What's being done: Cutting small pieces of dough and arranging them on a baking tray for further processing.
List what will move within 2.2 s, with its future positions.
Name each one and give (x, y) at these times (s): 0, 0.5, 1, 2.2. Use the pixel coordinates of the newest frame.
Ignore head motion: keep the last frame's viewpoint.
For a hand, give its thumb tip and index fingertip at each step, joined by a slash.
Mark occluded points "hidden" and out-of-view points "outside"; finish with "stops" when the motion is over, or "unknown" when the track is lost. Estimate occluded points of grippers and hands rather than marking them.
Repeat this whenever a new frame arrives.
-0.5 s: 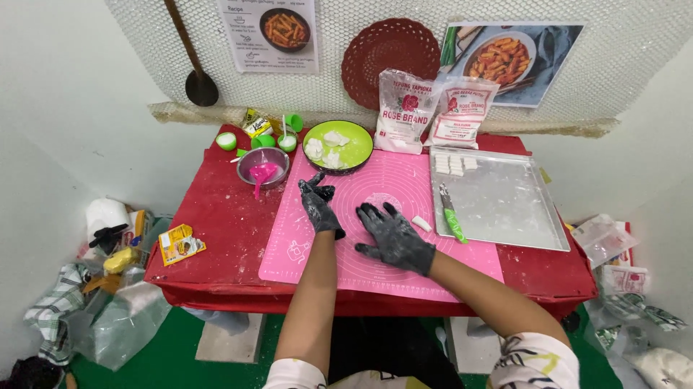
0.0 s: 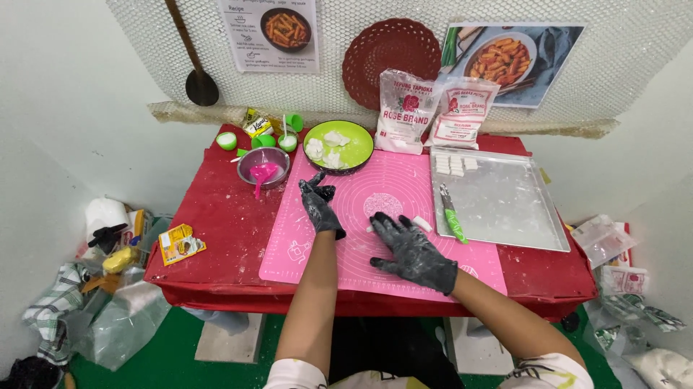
right hand: (370, 264)/(371, 221) (338, 221)/(344, 193) (356, 258)/(358, 220) (349, 247)/(354, 208)

